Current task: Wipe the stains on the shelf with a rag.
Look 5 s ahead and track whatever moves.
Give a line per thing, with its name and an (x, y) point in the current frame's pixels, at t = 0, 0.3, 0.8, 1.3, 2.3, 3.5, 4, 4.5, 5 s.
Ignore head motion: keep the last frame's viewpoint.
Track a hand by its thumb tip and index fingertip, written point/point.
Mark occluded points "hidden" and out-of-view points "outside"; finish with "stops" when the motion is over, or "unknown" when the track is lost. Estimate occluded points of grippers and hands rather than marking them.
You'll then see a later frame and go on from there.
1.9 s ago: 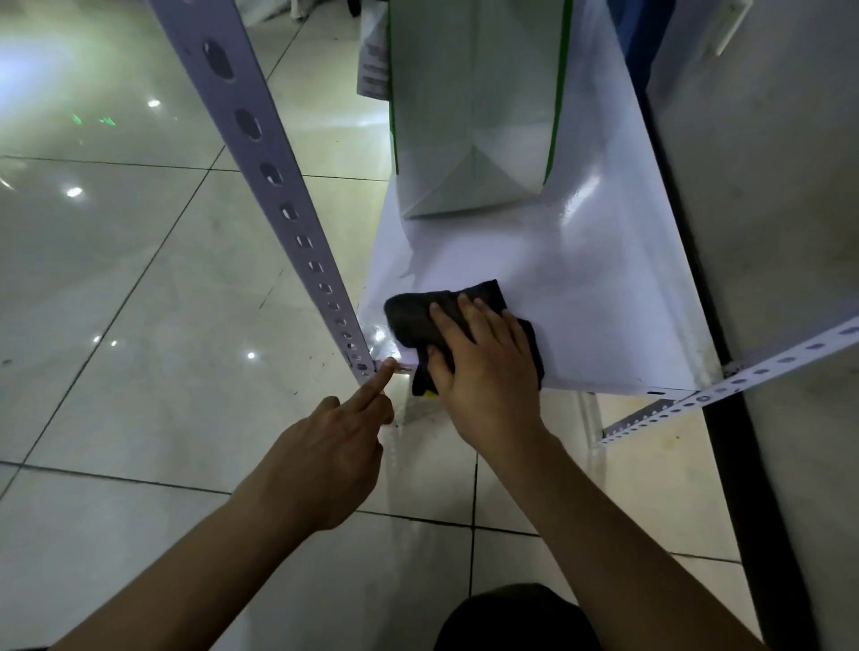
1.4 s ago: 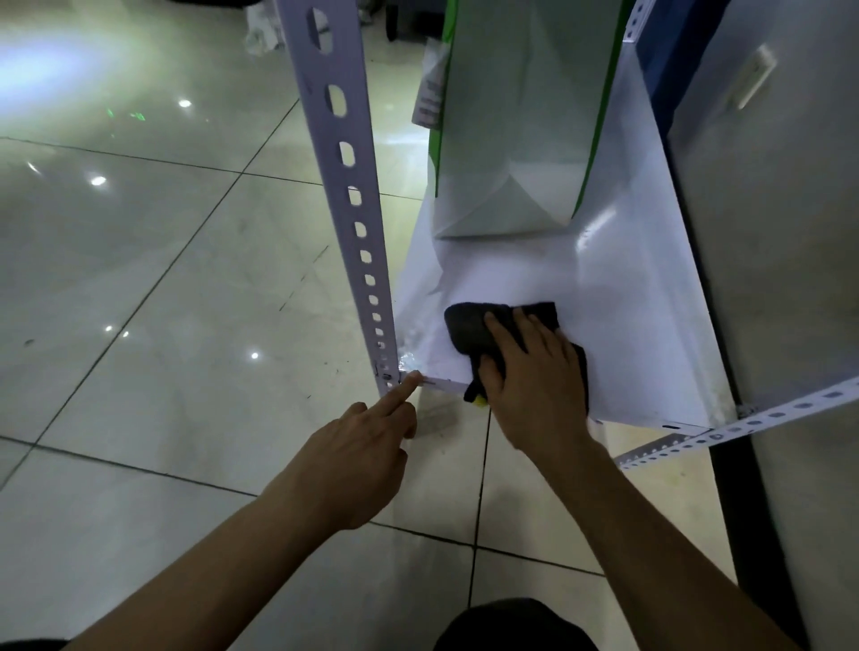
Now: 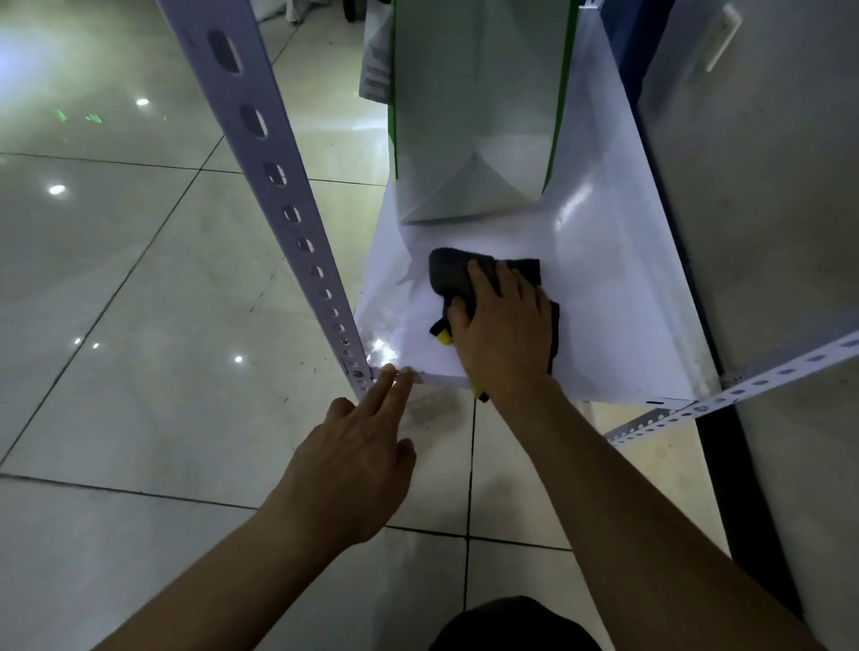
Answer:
dark gray and yellow rag: (491, 306) (494, 330) (560, 322) (583, 335) hidden hidden hidden hidden hidden
left hand: (415, 434)/(407, 354) (419, 441)/(414, 365) (438, 446)/(428, 378) (482, 409)/(469, 351) unknown
right hand: (459, 301)/(480, 267) (476, 329)/(496, 294) (531, 316)/(566, 288) (573, 331)/(583, 311) unknown

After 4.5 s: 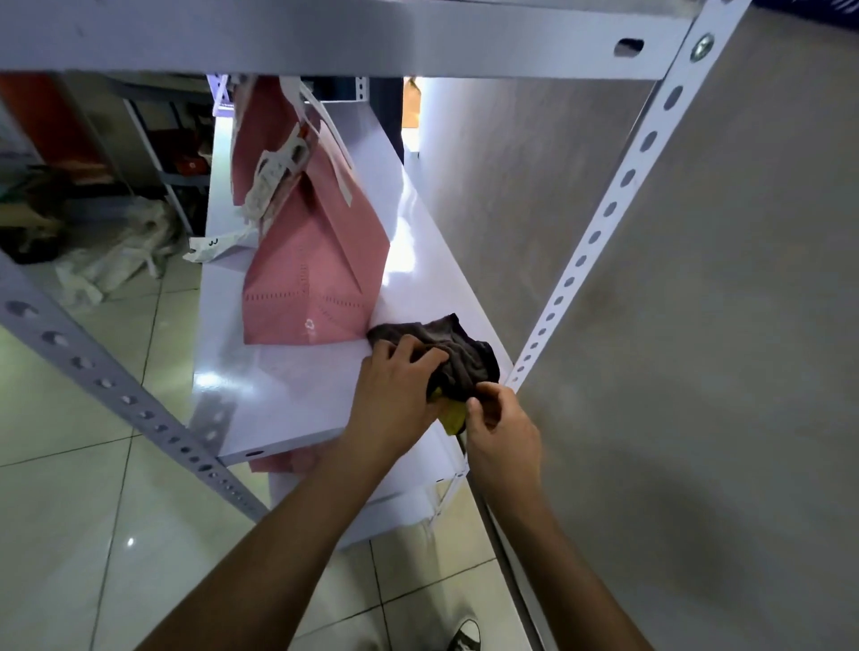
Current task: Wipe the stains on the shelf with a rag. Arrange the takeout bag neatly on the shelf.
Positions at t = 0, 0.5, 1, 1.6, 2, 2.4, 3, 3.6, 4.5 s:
dark gray and yellow rag: (443, 362) (453, 367) (436, 334) (441, 341) (461, 340) (454, 336) (454, 336) (454, 336) hidden
left hand: (449, 392)/(441, 353) (459, 397)/(458, 353) (455, 377)/(450, 328) (441, 390)/(431, 339) (465, 395)/(449, 339) (446, 400)/(438, 357) (360, 488)/(347, 455) outside outside
right hand: (471, 396)/(475, 383) (472, 408)/(477, 368) (474, 384)/(473, 340) (459, 401)/(457, 344) (480, 411)/(485, 350) (474, 408)/(477, 358) (379, 459)/(363, 430) outside outside

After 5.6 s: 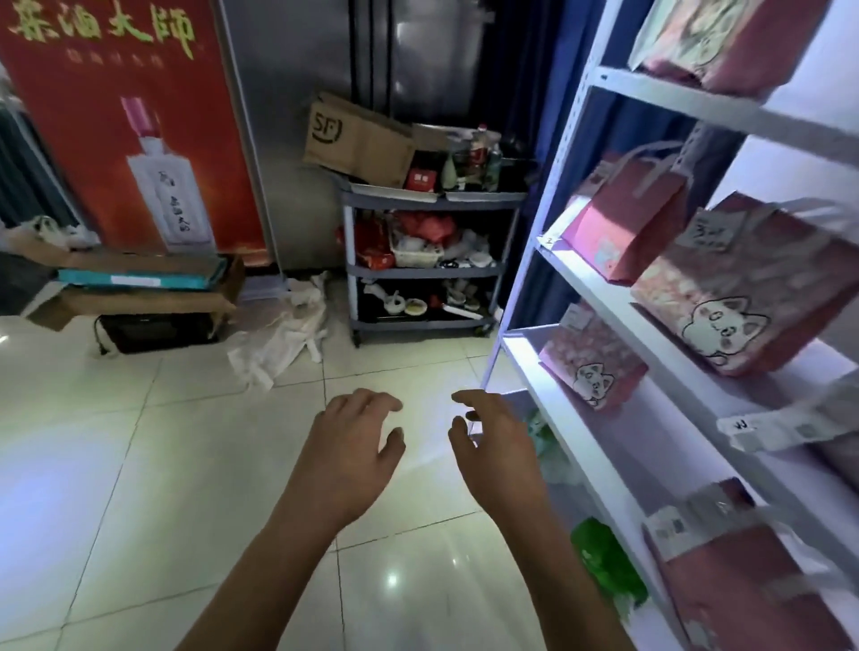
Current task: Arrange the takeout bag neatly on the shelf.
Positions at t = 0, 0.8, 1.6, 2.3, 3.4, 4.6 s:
left hand: (403, 419)/(408, 394) (500, 265)/(511, 258) (546, 237)/(566, 237) (545, 268)/(564, 270) (554, 206)/(567, 205) (576, 204)/(580, 182)
right hand: (460, 417)/(455, 394) (536, 282)/(534, 271) (580, 256)/(594, 246) (574, 296)/(589, 288) (592, 233)/(592, 221) (600, 240)/(633, 236)

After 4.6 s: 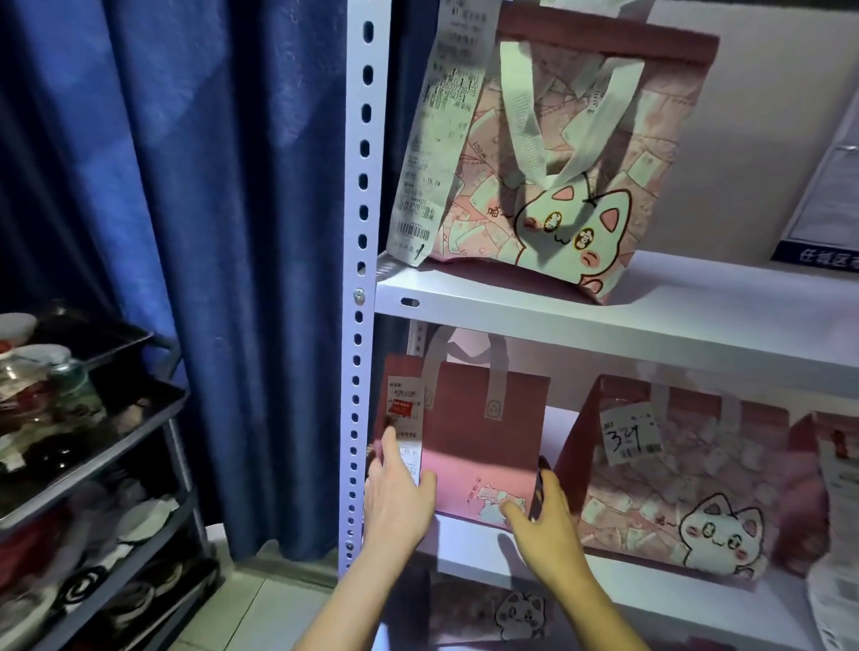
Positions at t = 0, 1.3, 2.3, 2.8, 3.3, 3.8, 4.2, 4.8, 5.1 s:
plain pink takeout bag marked 2: (464, 440) (707, 605) outside outside outside outside outside stops
left hand: (422, 471)/(386, 425) outside outside outside outside outside/(858, 233) outside outside outside
right hand: (504, 508)/(526, 468) outside outside outside outside outside outside outside outside

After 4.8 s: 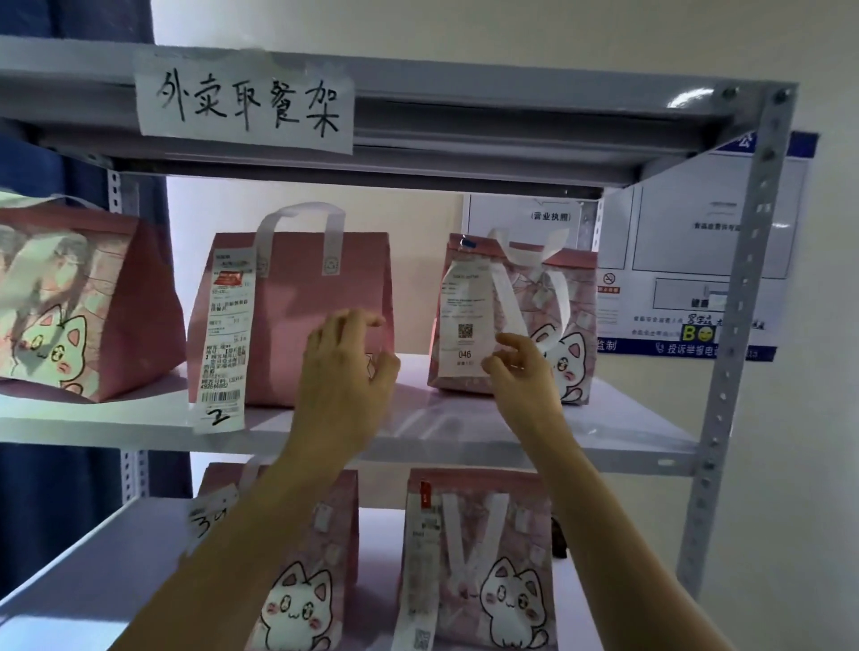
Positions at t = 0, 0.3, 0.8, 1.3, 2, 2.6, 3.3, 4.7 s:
cat-print takeout bag with receipt 046: (517, 319) (518, 318) (514, 318) (532, 318) (530, 391) outside (44, 606) (76, 563)
left hand: (395, 352)/(390, 324) (464, 361)/(449, 323) (467, 367)/(448, 331) (462, 366)/(454, 333) (340, 504)/(342, 461) outside outside outside
right hand: (492, 356)/(501, 336) (570, 357)/(595, 335) (578, 352)/(592, 344) (608, 358)/(625, 344) (596, 544)/(658, 508) outside outside/(94, 649) outside

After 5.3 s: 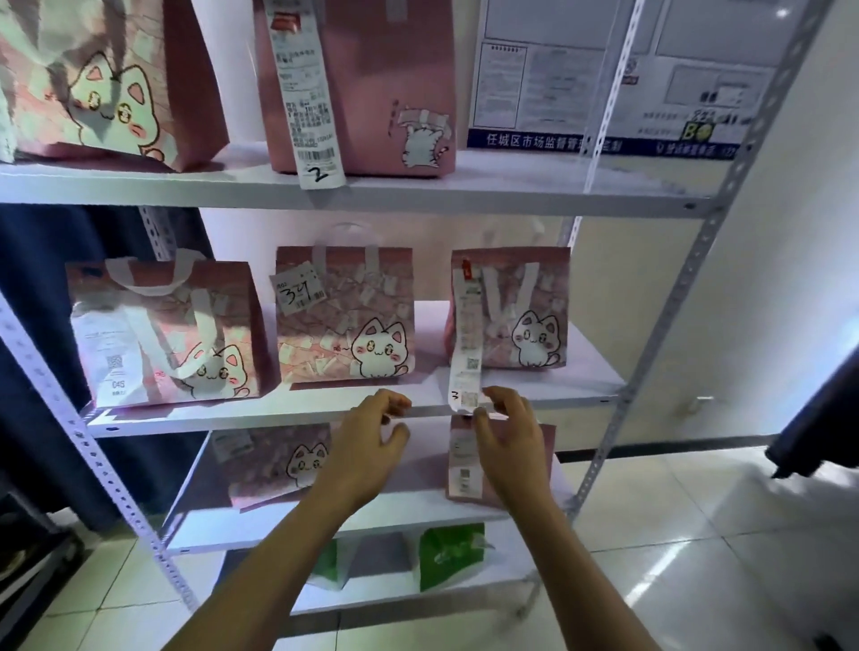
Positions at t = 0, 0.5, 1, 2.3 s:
cat-print takeout bag with long receipt and red sticker: (510, 309) (509, 310) (506, 316) (654, 282)
left hand: (404, 423)/(410, 406) (477, 351)/(471, 332) (484, 350)/(465, 328) (638, 317)/(646, 260)
right hand: (477, 408)/(484, 388) (554, 339)/(565, 321) (559, 334)/(567, 315) (801, 307)/(829, 263)

